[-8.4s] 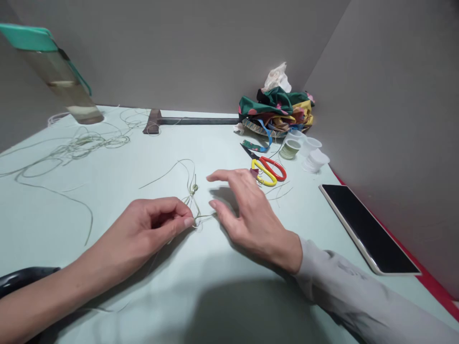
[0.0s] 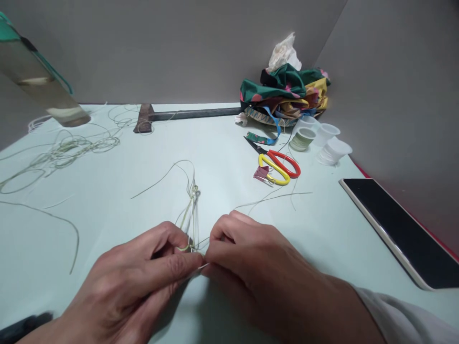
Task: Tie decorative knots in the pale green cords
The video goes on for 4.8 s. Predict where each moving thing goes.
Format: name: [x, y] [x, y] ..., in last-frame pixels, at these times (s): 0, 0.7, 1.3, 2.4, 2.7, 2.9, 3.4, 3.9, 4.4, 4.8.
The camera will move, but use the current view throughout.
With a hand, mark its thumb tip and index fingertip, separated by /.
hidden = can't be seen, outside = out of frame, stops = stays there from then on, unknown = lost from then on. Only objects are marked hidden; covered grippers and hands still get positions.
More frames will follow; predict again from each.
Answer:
pale green knotted cord piece: [192, 218] [194, 208] [194, 201] [192, 208] [192, 209] [194, 208] [199, 206] [196, 206] stops
left hand: [179, 267]/[215, 264] [187, 248]/[184, 258] [186, 245]/[178, 274] [138, 239]/[177, 233] [170, 159]/[172, 155] [178, 166]/[177, 173] [165, 174]/[194, 164] [174, 185]/[186, 194] [175, 197]/[186, 202] [175, 196]/[181, 204]
right hand: [207, 271]/[215, 285] [236, 169]/[247, 185] [210, 162]/[216, 155] [231, 194]/[221, 198] [212, 196]/[204, 203] [214, 194]/[205, 203] [216, 195]/[211, 205] [213, 197]/[210, 209] stops

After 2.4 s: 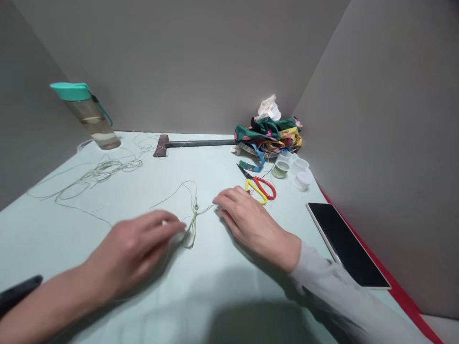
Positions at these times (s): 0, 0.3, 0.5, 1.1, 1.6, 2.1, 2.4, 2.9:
left hand: [162, 233]/[184, 233] [182, 182]/[183, 177] [187, 186]/[185, 191] [178, 192]/[198, 186] [183, 200]/[191, 207] [183, 209]/[190, 213] [183, 208]/[187, 214] unknown
right hand: [222, 210]/[215, 212] [209, 210]/[203, 215] [211, 209]/[204, 215] [212, 209]/[208, 217] stops

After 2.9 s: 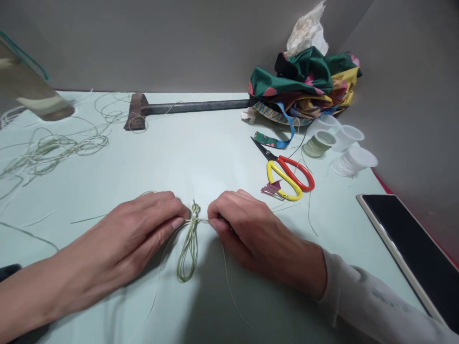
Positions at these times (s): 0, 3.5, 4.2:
pale green knotted cord piece: [193, 226] [186, 239] [193, 226]
right hand: [214, 216]/[212, 230] [239, 238]/[242, 262] [212, 224]/[208, 235]

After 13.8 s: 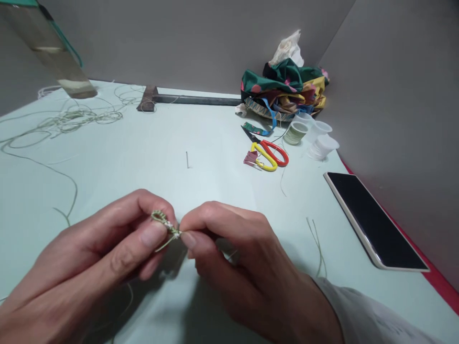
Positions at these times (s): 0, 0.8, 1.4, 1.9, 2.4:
right hand: [184, 240]/[185, 269] [183, 241]/[183, 262] [197, 238]/[189, 249] [184, 245]/[187, 256] [197, 249]/[187, 264]

